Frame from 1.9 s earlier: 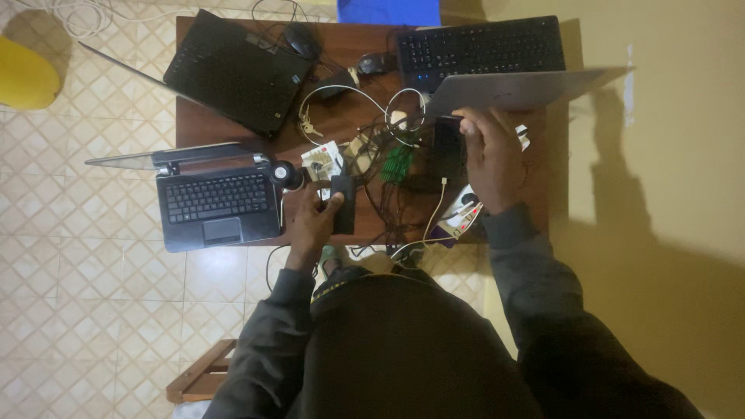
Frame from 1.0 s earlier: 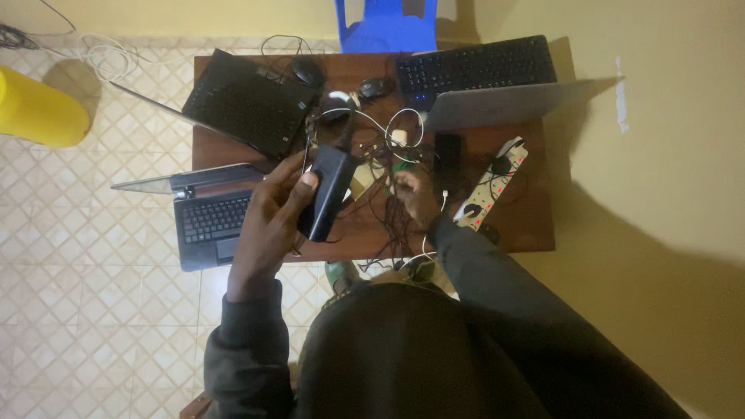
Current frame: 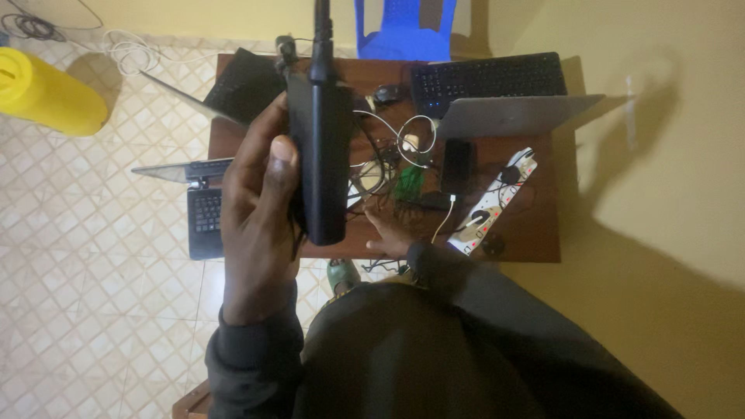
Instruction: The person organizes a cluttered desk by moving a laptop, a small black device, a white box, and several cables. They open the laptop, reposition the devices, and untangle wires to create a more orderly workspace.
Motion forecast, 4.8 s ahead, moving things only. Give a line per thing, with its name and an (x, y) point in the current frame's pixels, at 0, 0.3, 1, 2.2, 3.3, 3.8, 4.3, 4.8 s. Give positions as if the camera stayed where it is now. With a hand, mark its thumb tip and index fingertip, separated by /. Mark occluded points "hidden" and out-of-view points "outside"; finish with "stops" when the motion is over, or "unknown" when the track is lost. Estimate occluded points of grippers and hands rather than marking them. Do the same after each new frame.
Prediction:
black power adapter brick: (320, 157) (313, 164) (337, 204) (358, 202) (336, 157) (424, 145) (367, 153) (411, 167)
black power cord plug: hidden hidden hidden hidden (539, 178) (489, 194) hidden hidden
left hand: (285, 148)/(295, 98) (287, 155)/(297, 123) (352, 198)/(345, 194) (375, 199)/(368, 190) (366, 160)/(340, 133) (434, 161)/(422, 131) (385, 157)/(370, 140) (416, 174)/(405, 151)
right hand: (367, 245)/(366, 209) (388, 199)/(388, 194) (415, 176)/(408, 176) (382, 197)/(374, 212) (527, 183)/(538, 167) (493, 190)/(485, 191) (470, 186)/(461, 190) (471, 186)/(468, 191)

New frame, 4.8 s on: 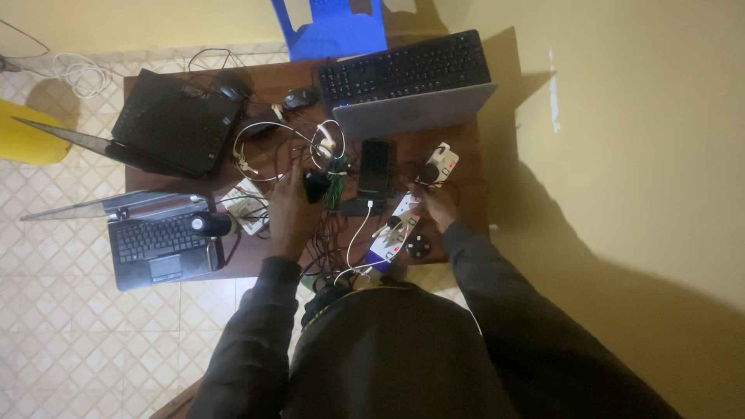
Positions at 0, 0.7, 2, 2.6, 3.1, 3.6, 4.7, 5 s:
black power adapter brick: (314, 185) (282, 208) (278, 226) (290, 224) (296, 216) (350, 238) (301, 238) (304, 244)
phone in green case: (374, 170) (374, 170) (333, 180) (332, 181) (314, 175) stops
black power cord plug: hidden hidden hidden hidden hidden (365, 219) (407, 197) (403, 206)
left hand: (322, 192)/(305, 170) (293, 200)/(294, 193) (289, 221)/(287, 216) (305, 217)/(300, 211) (307, 210)/(302, 195) (363, 241)/(362, 220) (311, 233)/(302, 212) (316, 237)/(308, 217)
right hand: (409, 187)/(411, 191) (353, 185)/(353, 172) (349, 175)/(343, 170) (358, 196)/(356, 175) (329, 218)/(331, 193) (375, 229)/(385, 211) (422, 220)/(412, 190) (408, 211)/(407, 195)

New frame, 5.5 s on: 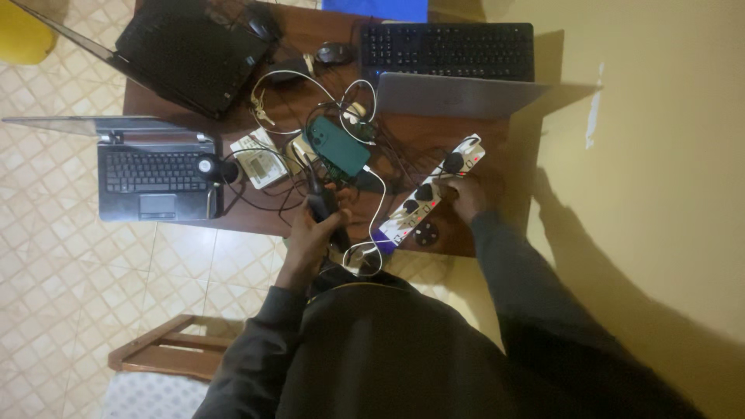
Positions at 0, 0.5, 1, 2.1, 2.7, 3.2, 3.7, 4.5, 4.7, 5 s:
black power adapter brick: (327, 216) (352, 225) (338, 211) (106, 159) (195, 177) (265, 162) (298, 159) (204, 219) stops
left hand: (344, 213)/(332, 188) (343, 193)/(339, 179) (323, 197)/(315, 161) (291, 231)/(302, 221) (184, 198)/(188, 196) (168, 192)/(169, 181) (278, 230)/(283, 226) (289, 195)/(294, 185) (305, 219)/(315, 209) (307, 239)/(320, 224)
right hand: (443, 193)/(436, 182) (440, 184)/(432, 172) (354, 186)/(351, 167) (307, 154)/(314, 111) (341, 150)/(357, 108) (344, 143)/(370, 128) (332, 163)/(350, 140) (290, 243)/(287, 207) (299, 276)/(295, 271) (295, 285)/(291, 280)

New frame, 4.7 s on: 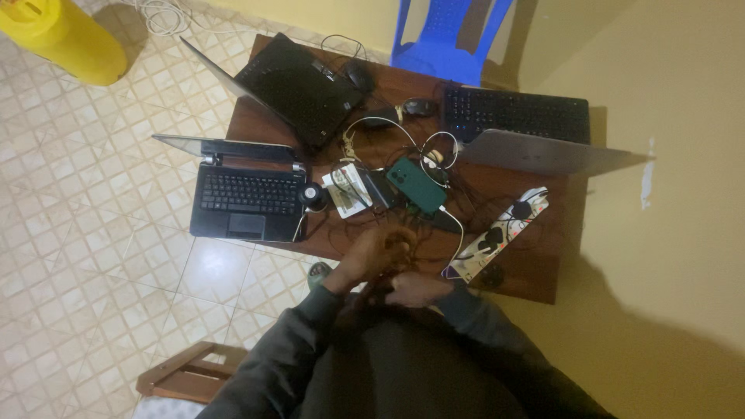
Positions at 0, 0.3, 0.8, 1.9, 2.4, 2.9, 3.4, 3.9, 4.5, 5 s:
left hand: (408, 247)/(414, 238) (417, 264)/(428, 251) (369, 221)/(380, 218) (371, 216)/(368, 194) (348, 194)/(358, 181) (353, 182)/(355, 179) (381, 216)/(397, 175) (377, 219)/(397, 195) (358, 203)/(381, 203) (369, 203)/(388, 199)
right hand: (380, 302)/(371, 297) (380, 310)/(369, 306) (399, 244)/(386, 252) (385, 233)/(392, 189) (468, 193)/(469, 193) (493, 185)/(492, 181) (481, 186)/(466, 166) (437, 182)/(425, 201) (405, 243)/(393, 240) (421, 254)/(413, 248)

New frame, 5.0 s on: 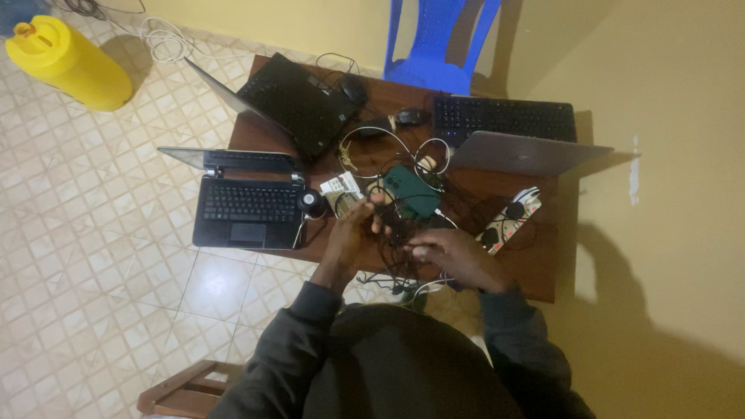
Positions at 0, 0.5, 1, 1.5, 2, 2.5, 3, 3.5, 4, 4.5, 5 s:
black and white cylindrical device: (313, 203) (313, 203) (313, 203) (315, 198) (316, 197) (341, 190) (357, 185) (367, 179) (374, 200) (379, 214) (378, 228)
left hand: (366, 205)/(384, 202) (375, 210)/(386, 205) (401, 237)/(407, 229) (328, 209)/(316, 182) (327, 203)/(299, 183) (326, 214)/(313, 159) (345, 210)/(330, 157) (366, 189)/(348, 161) (389, 205)/(381, 182) (402, 188)/(401, 181) (400, 200)/(402, 200)
right hand: (417, 254)/(410, 249) (427, 221)/(412, 197) (398, 155)/(397, 135) (382, 178)/(383, 164) (401, 198)/(398, 188) (397, 193)/(398, 180) (380, 218)/(396, 174) (394, 207)/(403, 179) (443, 173)/(420, 180) (418, 188)/(414, 177) (410, 189)/(410, 173)

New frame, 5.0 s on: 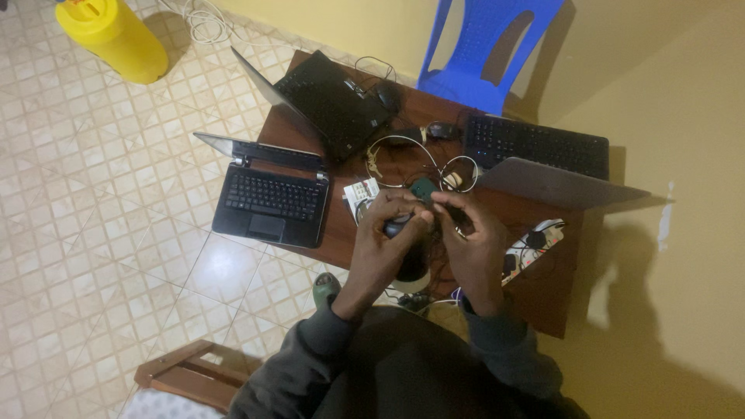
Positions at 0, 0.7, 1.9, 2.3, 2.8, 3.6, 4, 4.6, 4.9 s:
black and white cylindrical device: (406, 250) (398, 250) (390, 247) (390, 248) (388, 248) (387, 246) stops
left hand: (425, 220)/(426, 219) (415, 218)/(413, 220) (405, 212)/(405, 209) (406, 214)/(401, 219) (407, 217)/(403, 221) (407, 219)/(404, 218) (409, 222)/(403, 223) stops
right hand: (436, 209)/(437, 194) (441, 208)/(432, 203) (427, 210)/(415, 203) (445, 197)/(428, 201) (420, 211)/(412, 200) (421, 207)/(413, 211) (421, 211)/(411, 212) (430, 216)/(414, 218) (424, 225)/(412, 212)

